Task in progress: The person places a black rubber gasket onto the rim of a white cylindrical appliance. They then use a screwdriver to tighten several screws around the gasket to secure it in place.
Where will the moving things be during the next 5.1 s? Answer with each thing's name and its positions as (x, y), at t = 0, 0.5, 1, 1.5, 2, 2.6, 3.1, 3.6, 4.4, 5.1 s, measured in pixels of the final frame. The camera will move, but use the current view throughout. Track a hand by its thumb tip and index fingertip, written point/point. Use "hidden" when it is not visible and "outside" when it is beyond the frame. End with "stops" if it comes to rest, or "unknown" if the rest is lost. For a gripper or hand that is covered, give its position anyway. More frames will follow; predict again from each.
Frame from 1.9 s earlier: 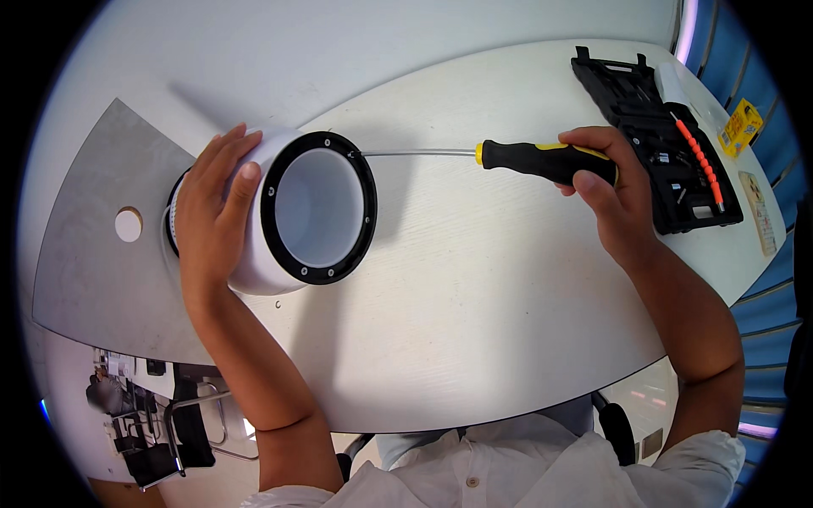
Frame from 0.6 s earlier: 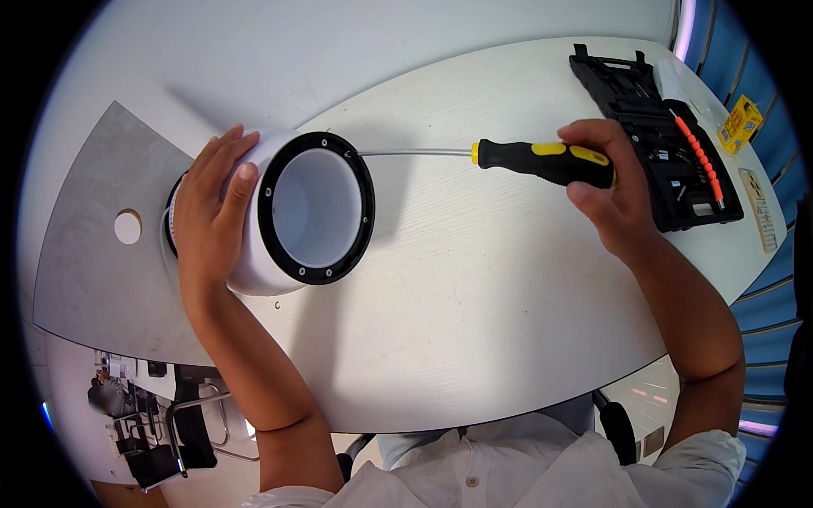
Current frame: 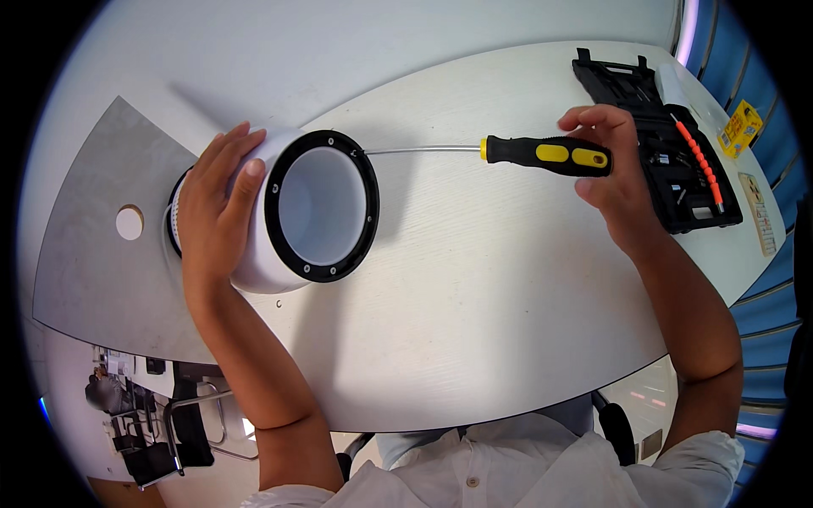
right hand: (572, 165)/(579, 118) (571, 163)/(579, 117) (570, 158)/(574, 117) (561, 163)/(568, 120) (561, 167)/(563, 125) (561, 163)/(563, 132) (570, 147)/(567, 128) (566, 149)/(574, 117) (562, 150)/(560, 147) (559, 169)/(560, 136)

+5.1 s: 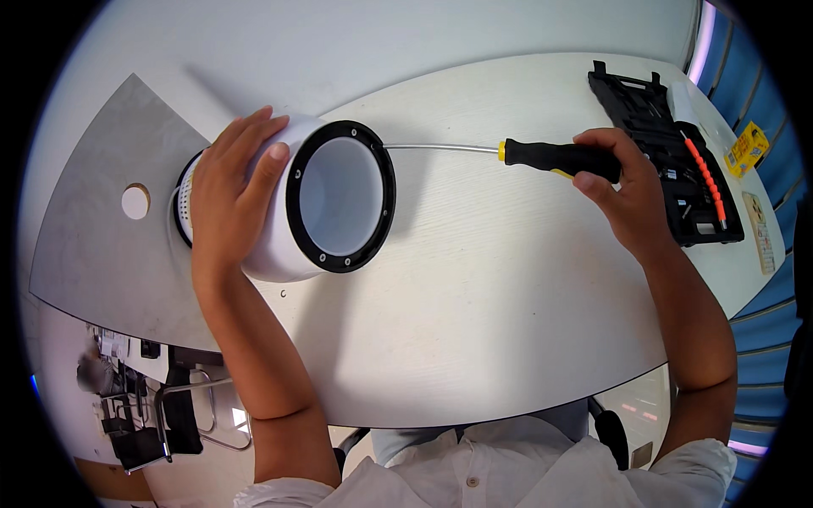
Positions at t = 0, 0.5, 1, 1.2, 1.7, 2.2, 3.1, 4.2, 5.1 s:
black and yellow screwdriver: (525, 154) (526, 161) (526, 162) (526, 164) (566, 129) (526, 157) (524, 149) stops
right hand: (575, 176)/(577, 145) (580, 177)/(574, 159) (585, 167)/(574, 163) (584, 164)/(573, 165) (630, 142)/(612, 131) (597, 166)/(577, 145) (594, 165)/(575, 140) (581, 190)/(578, 153) (578, 191)/(574, 161)

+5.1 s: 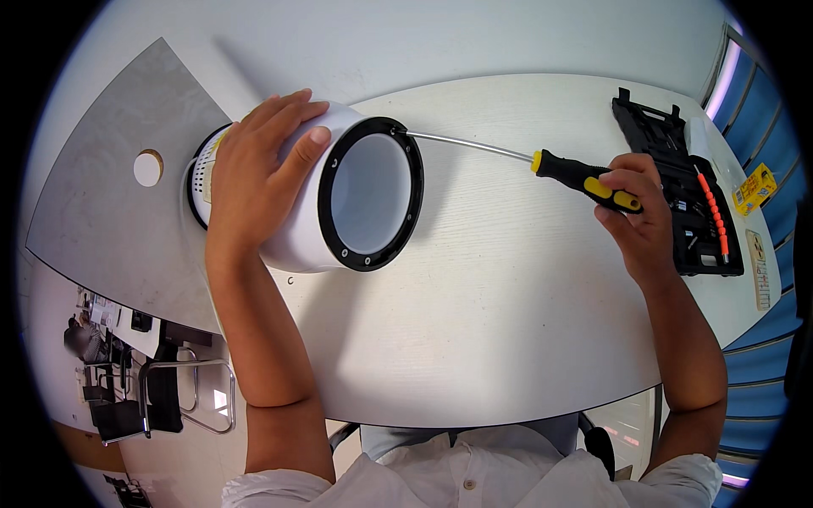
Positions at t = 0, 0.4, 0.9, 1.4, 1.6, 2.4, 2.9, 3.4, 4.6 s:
black and yellow screwdriver: (553, 166) (552, 167) (549, 162) (552, 160) (551, 159) (542, 183) (542, 243) (532, 253) (520, 310)
right hand: (598, 212)/(599, 184) (604, 207)/(605, 160) (597, 199)/(603, 159) (603, 196)/(613, 160) (607, 191)/(610, 157) (587, 220)/(584, 190) (594, 256)/(583, 232) (587, 270)/(575, 237) (564, 355)/(574, 310)

